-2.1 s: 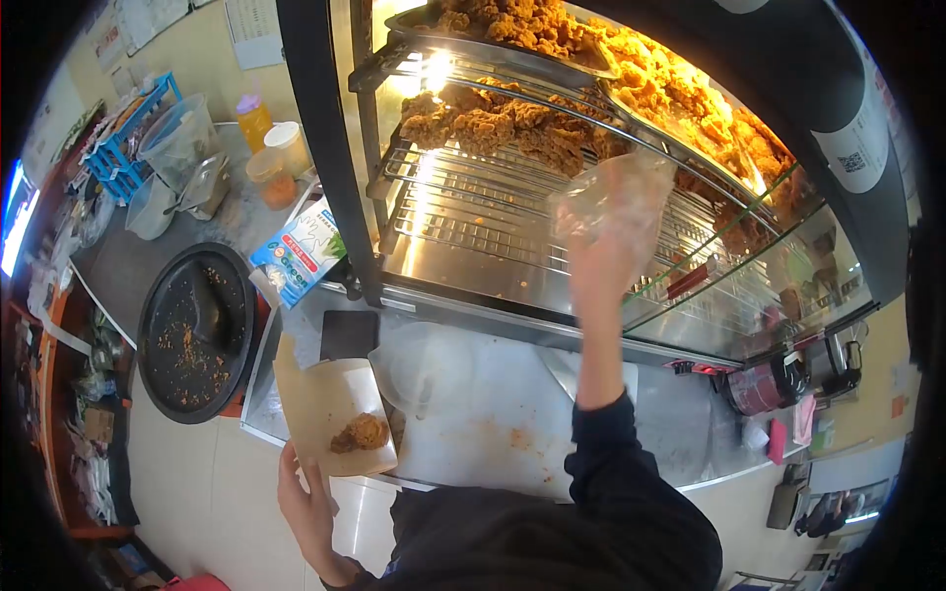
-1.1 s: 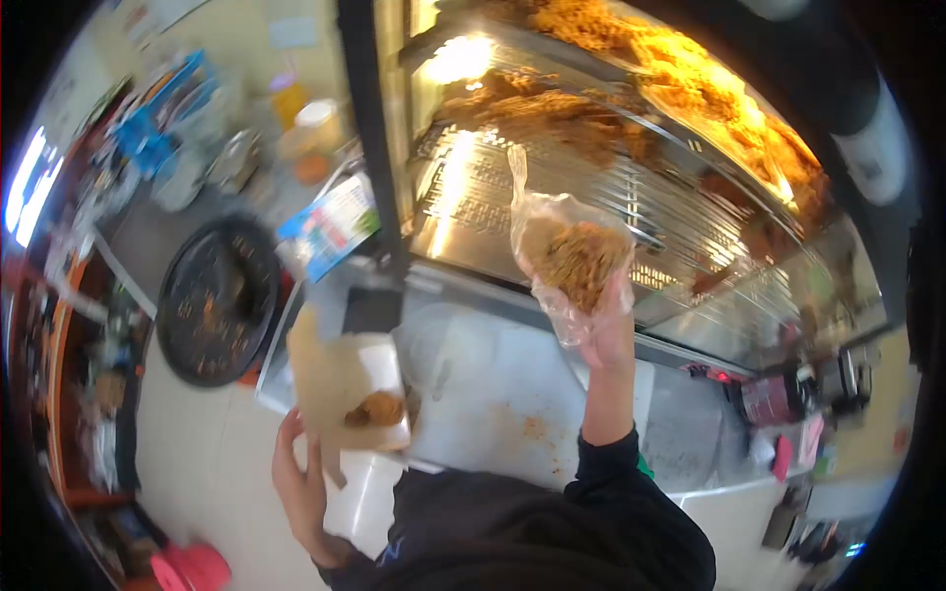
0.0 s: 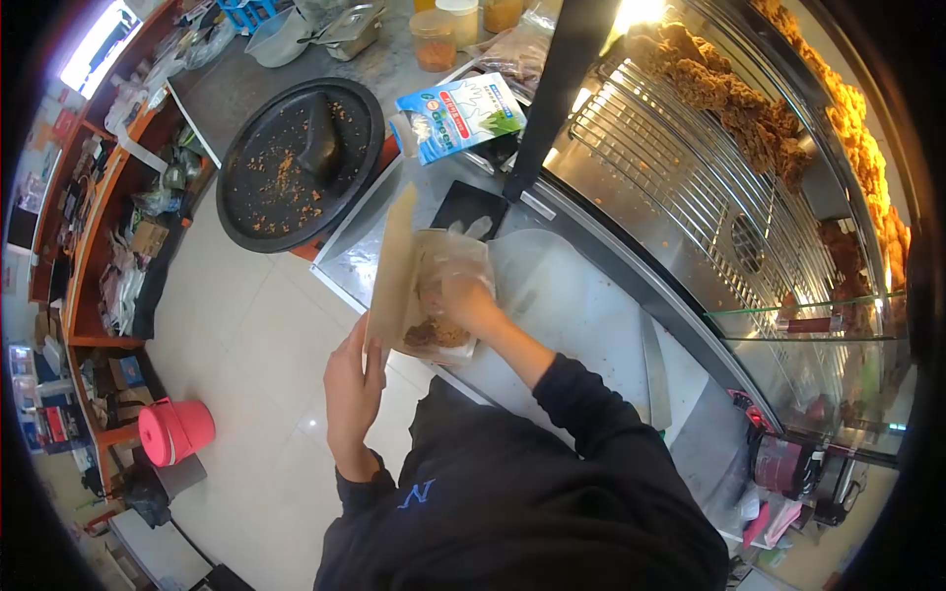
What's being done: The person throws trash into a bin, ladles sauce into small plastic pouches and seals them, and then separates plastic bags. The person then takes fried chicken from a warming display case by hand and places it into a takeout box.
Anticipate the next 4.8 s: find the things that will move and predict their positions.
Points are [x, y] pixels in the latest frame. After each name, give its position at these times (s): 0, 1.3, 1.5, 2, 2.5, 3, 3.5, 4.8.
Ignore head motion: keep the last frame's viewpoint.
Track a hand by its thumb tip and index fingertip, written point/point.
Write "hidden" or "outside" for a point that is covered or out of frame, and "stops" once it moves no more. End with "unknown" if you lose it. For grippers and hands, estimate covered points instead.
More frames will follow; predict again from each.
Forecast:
white paper takeout box: [432, 293] [447, 300] [451, 300] [455, 300] [451, 298] [446, 291] stops
fried chicken piece: [436, 290] [656, 271] [676, 266] [703, 287] [796, 198] [830, 208] stops
right hand: [431, 296]/[440, 279] [628, 284]/[657, 228] [652, 304]/[669, 239] [653, 327]/[704, 270] [789, 207]/[818, 202] [658, 105]/[693, 78] [759, 112]/[775, 118] [793, 211]/[807, 182]

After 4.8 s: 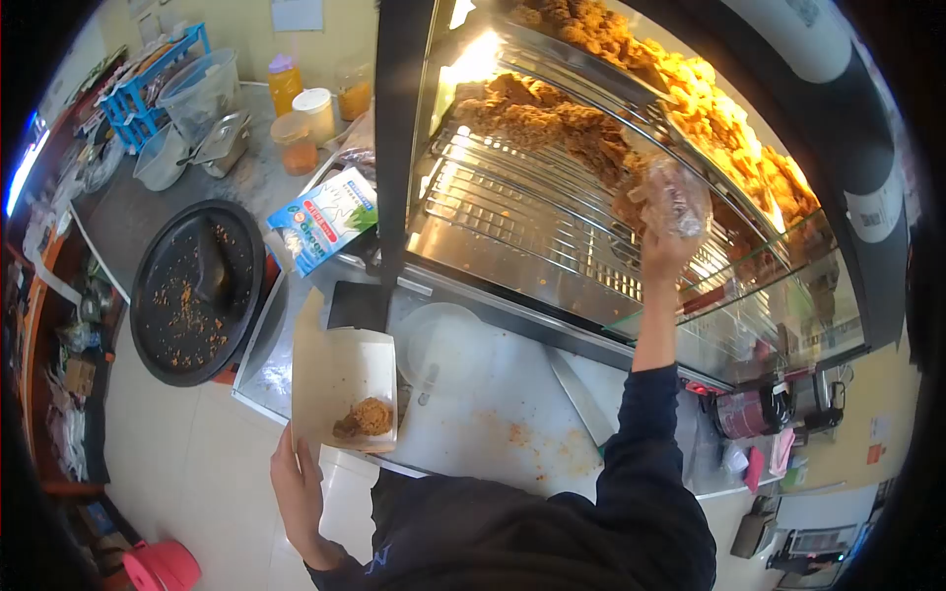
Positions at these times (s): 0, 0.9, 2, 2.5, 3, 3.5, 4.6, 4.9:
fried chicken piece: [650, 189] [526, 291] [603, 152] hidden hidden hidden hidden hidden
craggy fried chicken piece: hidden hidden hidden [598, 136] [622, 177] [671, 246] [672, 215] hidden
right hand: [650, 208]/[653, 178] [566, 326]/[570, 270] [588, 179]/[604, 161] [587, 138]/[602, 131] [643, 191]/[632, 181] [660, 260]/[635, 245] [654, 217]/[694, 193] [540, 168]/[565, 130]

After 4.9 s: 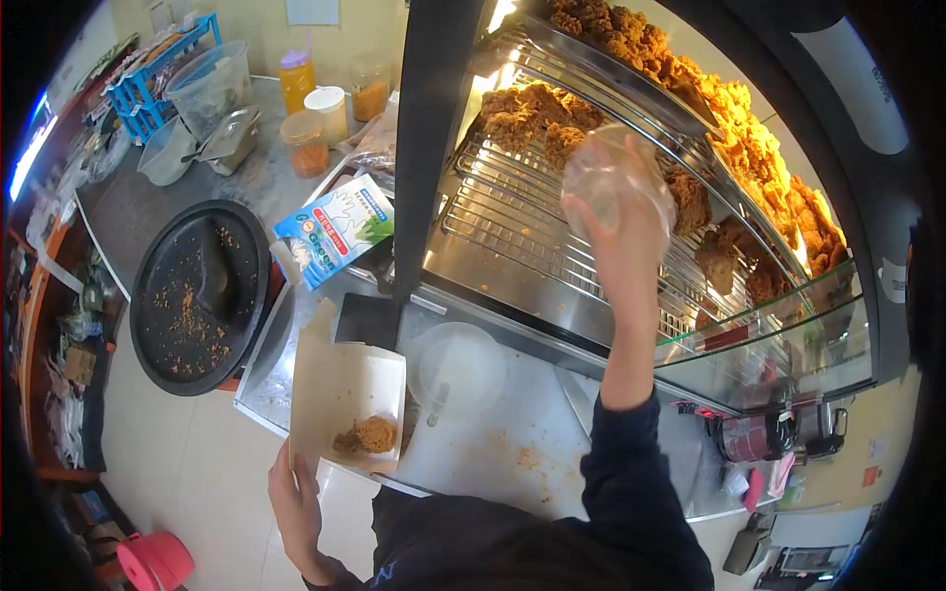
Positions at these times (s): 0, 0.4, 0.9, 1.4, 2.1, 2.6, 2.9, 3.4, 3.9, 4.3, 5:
broad fried chicken piece: [566, 145] [639, 174] [623, 277] [586, 354] [533, 415] [535, 415] [528, 404] [681, 458] [702, 560] [720, 574] [756, 587]
left hand: [298, 457]/[299, 440] [295, 456]/[295, 438] [304, 459]/[305, 441] [308, 462]/[308, 442] [319, 461]/[310, 439] [322, 461]/[312, 443] [317, 466]/[305, 445] [370, 493]/[359, 446] [604, 490]/[623, 464] [628, 488]/[644, 463] [618, 466]/[637, 443]
right hand: [576, 197]/[604, 156] [682, 165]/[626, 150] [665, 294]/[633, 254] [622, 360]/[600, 321] [545, 431]/[568, 395] [553, 428]/[570, 402] [540, 412]/[547, 390] [693, 459]/[679, 416] [714, 542]/[725, 513] [722, 583]/[737, 547] outside/[753, 588]

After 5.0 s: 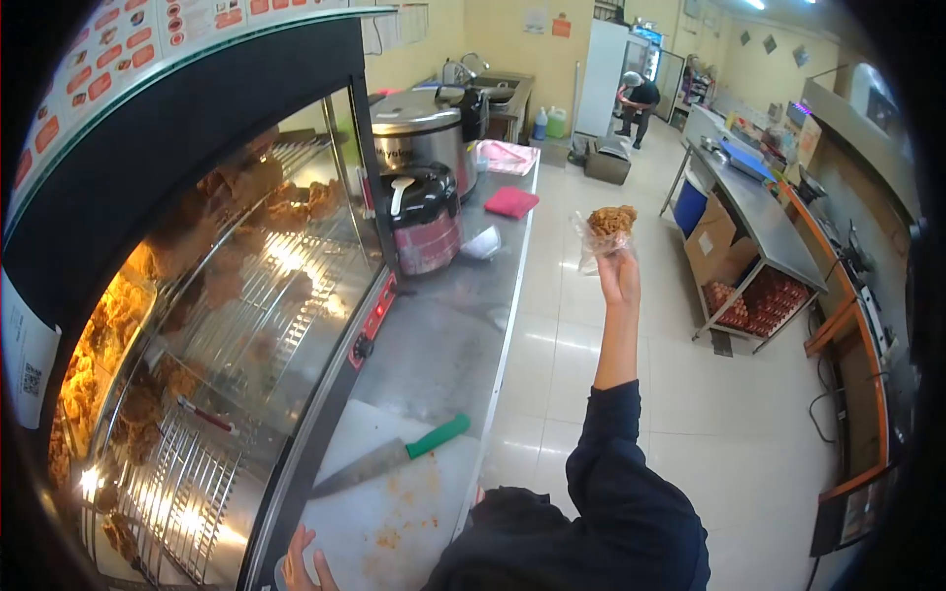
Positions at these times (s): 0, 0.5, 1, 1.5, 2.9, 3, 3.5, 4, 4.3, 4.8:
broad fried chicken piece: [612, 222] [658, 177] [652, 163] [644, 160] [488, 310] [494, 299] [669, 143] [695, 140] [695, 137] [686, 137]
right hand: [620, 235]/[615, 221] [674, 194]/[663, 178] [661, 180]/[655, 166] [653, 178]/[649, 166] [537, 318]/[504, 273] [547, 301]/[512, 269] [679, 163]/[674, 150] [708, 159]/[703, 145] [705, 154]/[701, 142] [698, 153]/[693, 144]

